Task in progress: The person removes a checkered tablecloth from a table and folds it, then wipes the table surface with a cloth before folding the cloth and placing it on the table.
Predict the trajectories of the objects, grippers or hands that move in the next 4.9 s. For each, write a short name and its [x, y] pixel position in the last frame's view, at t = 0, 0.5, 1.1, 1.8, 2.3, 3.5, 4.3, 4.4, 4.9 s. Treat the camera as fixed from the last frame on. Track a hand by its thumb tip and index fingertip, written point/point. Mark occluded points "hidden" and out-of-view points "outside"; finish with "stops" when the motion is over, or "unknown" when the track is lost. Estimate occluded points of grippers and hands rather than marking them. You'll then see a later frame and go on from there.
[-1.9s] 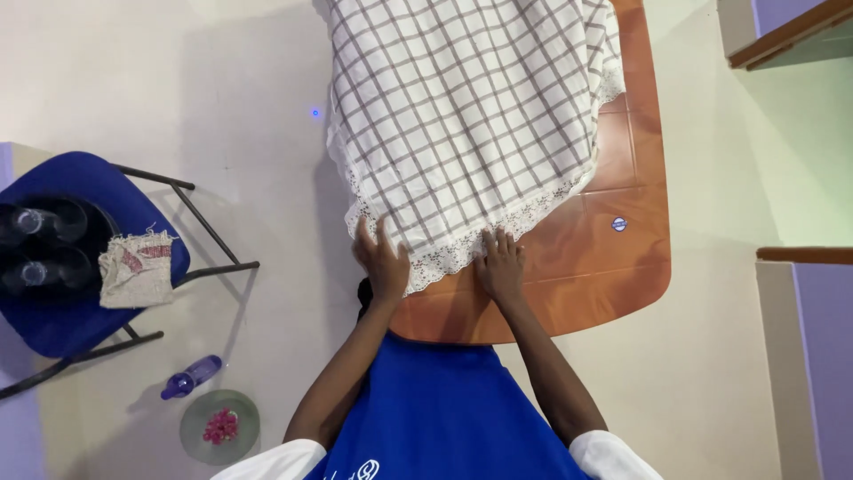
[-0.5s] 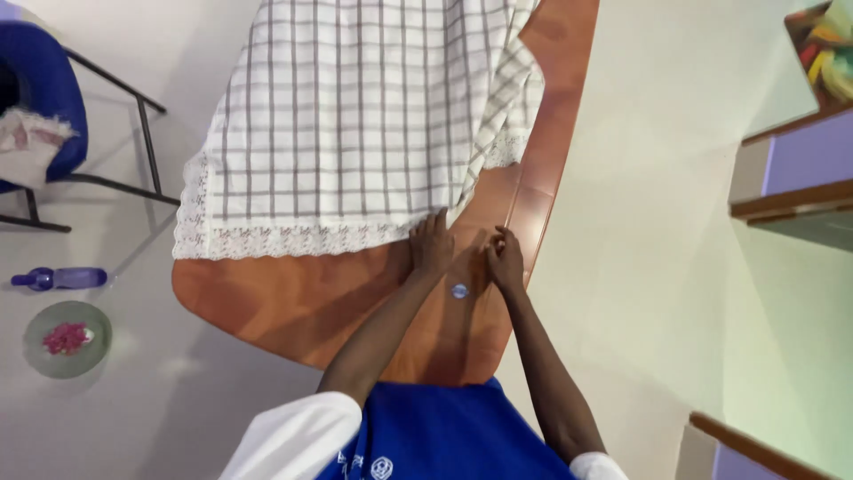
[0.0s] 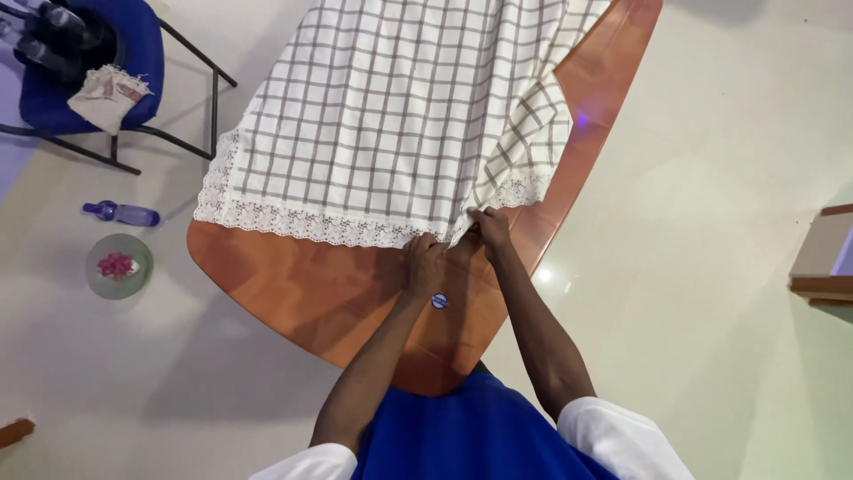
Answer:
white checkered tablecloth with lace trim: [400, 93] [412, 68] [444, 74] [442, 82] [428, 86] [441, 15] outside outside outside
left hand: [443, 249]/[448, 244] [440, 247]/[446, 245] [472, 260]/[464, 237] [481, 260]/[485, 255] [484, 262]/[485, 256] [414, 181]/[413, 164] [371, 90]/[340, 62] [371, 83]/[342, 54] [323, 19]/outside
right hand: [471, 204]/[476, 215] [525, 211]/[511, 221] [509, 261]/[509, 277] [508, 275]/[504, 249] [506, 261]/[502, 254] [491, 155]/[505, 133] [478, 125]/[500, 105] [475, 126]/[498, 106] [496, 73]/[532, 77]

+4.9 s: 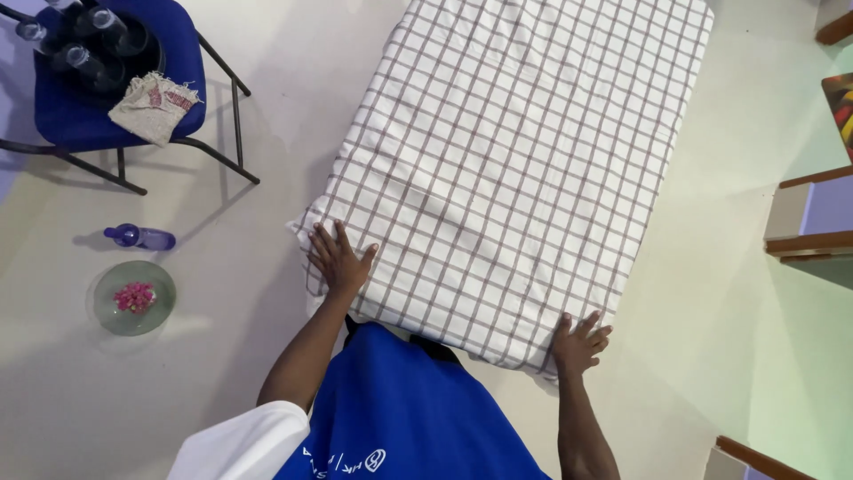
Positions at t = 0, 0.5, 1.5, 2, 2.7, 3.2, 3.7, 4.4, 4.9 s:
white checkered tablecloth with lace trim: [507, 160] [507, 149] [499, 157] [509, 169] [512, 163] [502, 159] [498, 158] [480, 149] [497, 145]
left hand: [374, 250]/[333, 224] [362, 234]/[324, 203] [341, 224]/[305, 200] [380, 259]/[362, 227] [385, 267]/[365, 234] [383, 263]/[361, 230] [379, 259]/[358, 226] [377, 252]/[352, 222] [358, 225]/[321, 200]
right hand: [567, 315]/[601, 313] [549, 311]/[584, 311] [567, 318]/[601, 328] [492, 314]/[523, 304] [463, 306]/[489, 286] [465, 297]/[489, 274] [478, 297]/[505, 279] [514, 282]/[542, 267] [523, 279]/[551, 267]

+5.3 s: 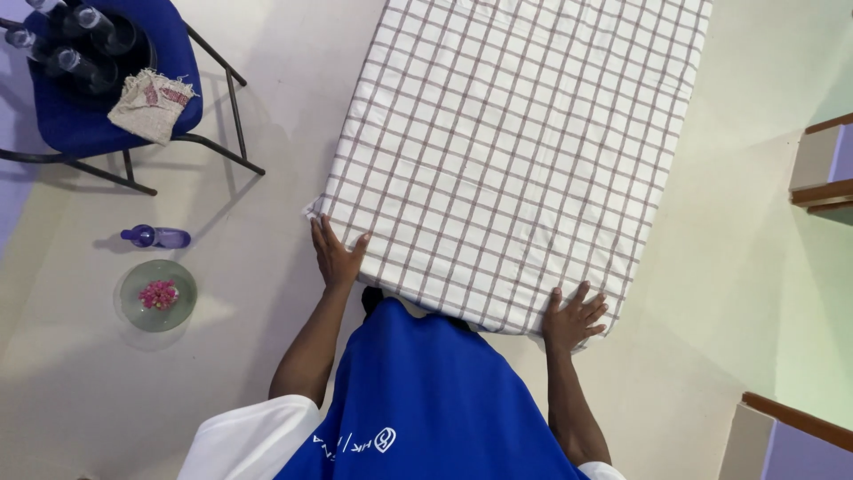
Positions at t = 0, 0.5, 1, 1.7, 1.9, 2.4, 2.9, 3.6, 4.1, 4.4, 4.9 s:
white checkered tablecloth with lace trim: [509, 147] [518, 153] [502, 161] [416, 200] [364, 216] [429, 258] [474, 338] [461, 453] outside outside outside
left hand: [369, 237]/[324, 214] [366, 230]/[321, 208] [361, 290]/[353, 279] [356, 323]/[355, 318] [368, 340]/[358, 336] [347, 390]/[352, 392] [371, 425]/[370, 436] [352, 438]/[354, 450] [318, 430]/[296, 428] [401, 456]/[396, 445] [423, 466]/[405, 445]
right hand: [556, 286]/[590, 278] [583, 311]/[619, 335] [547, 337]/[528, 334] [482, 362]/[477, 354] [457, 393]/[452, 387] [467, 428]/[462, 417] [496, 460]/[490, 465] [477, 470]/[474, 476] outside/[457, 475] outside/[469, 477] [488, 479]/[484, 472]

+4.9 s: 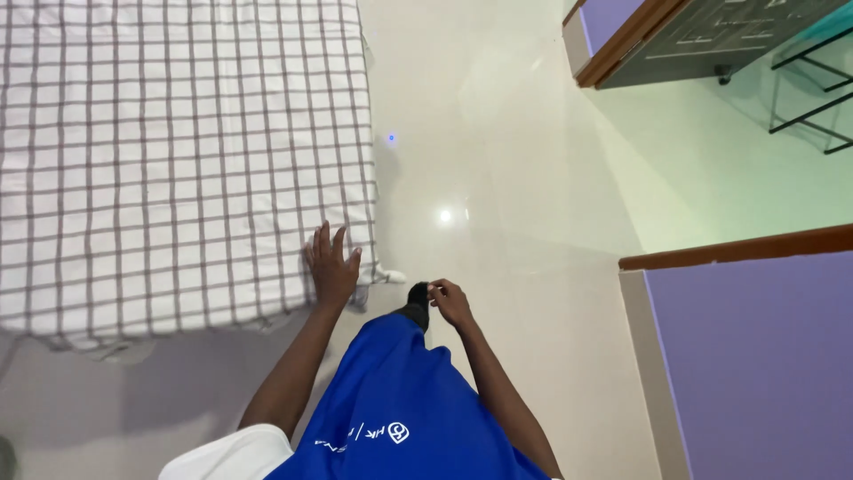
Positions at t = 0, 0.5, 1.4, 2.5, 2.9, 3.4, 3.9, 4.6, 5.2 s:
white checkered tablecloth with lace trim: [180, 160] [180, 160] [180, 160] [180, 160] [180, 160] [180, 160] [297, 30] [288, 38] [293, 32]
left hand: [359, 252]/[342, 229] [429, 259]/[418, 237] [523, 77]/[513, 56] outside outside outside/[389, 2] outside/[382, 0] outside/[391, 9] outside/[426, 12]
right hand: [428, 289]/[428, 291] [483, 272]/[483, 270] [587, 109]/[583, 113] outside outside outside outside stops

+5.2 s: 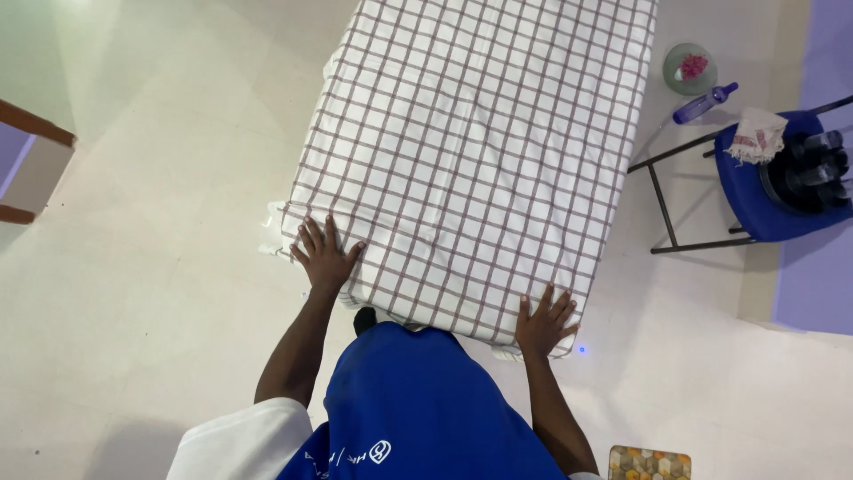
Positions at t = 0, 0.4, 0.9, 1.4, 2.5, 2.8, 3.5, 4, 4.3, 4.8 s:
white checkered tablecloth with lace trim: [469, 147] [476, 141] [483, 148] [478, 160] [479, 157] [480, 152] [476, 153] [488, 157] stops
left hand: [364, 245]/[326, 216] [362, 245]/[323, 219] [357, 242]/[320, 213] [358, 239]/[321, 211] [376, 246]/[342, 215] [377, 242]/[344, 212] [380, 307]/[374, 281] [420, 327]/[425, 305] [401, 281]/[392, 253] [490, 355]/[494, 349]
right hand: [523, 297]/[552, 283] [524, 288]/[554, 272] [538, 291]/[571, 280] [539, 289]/[570, 278] [531, 290]/[562, 277] [534, 292]/[564, 278] [504, 329]/[522, 312] [455, 321]/[463, 298] [462, 307]/[476, 286] [532, 358]/[533, 354]

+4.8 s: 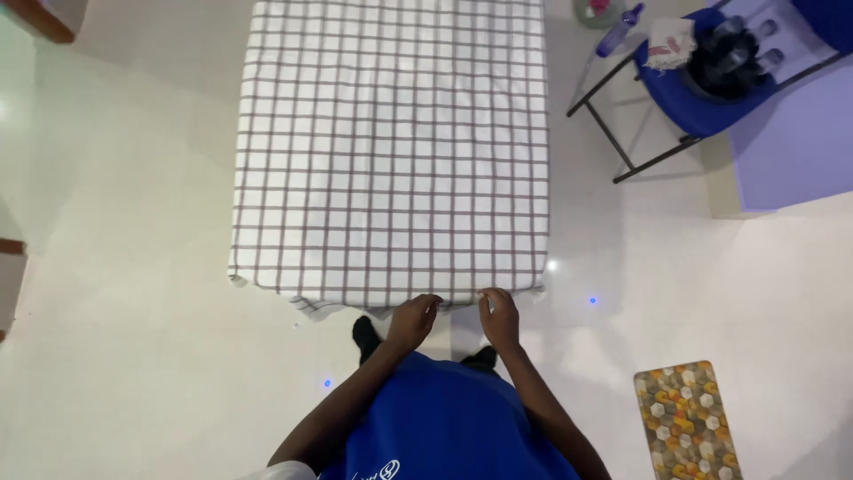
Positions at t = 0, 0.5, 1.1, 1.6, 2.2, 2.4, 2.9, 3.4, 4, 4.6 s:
small beige fringed cloth with red stripe: [670, 43] [670, 43] [670, 43] [670, 43] [650, 29] [643, 31] [594, 17] [512, 32] [449, 40] [396, 163]
left hand: [435, 303]/[438, 297] [563, 281]/[567, 275] [616, 184]/[615, 182] [626, 62]/[624, 62] [616, 26]/[613, 27] [615, 29]/[611, 31] [587, 9]/[572, 18] [503, 34]/[484, 51] [422, 176]/[393, 185] [416, 191]/[396, 196]
right hand: [479, 294]/[479, 291] [578, 299]/[578, 294] [623, 196]/[627, 186] [629, 66]/[638, 50] [629, 39]/[639, 15] [634, 26]/[633, 17] outside/[583, 10] [503, 11]/[486, 19] [450, 64]/[437, 38] [392, 145]/[370, 141]

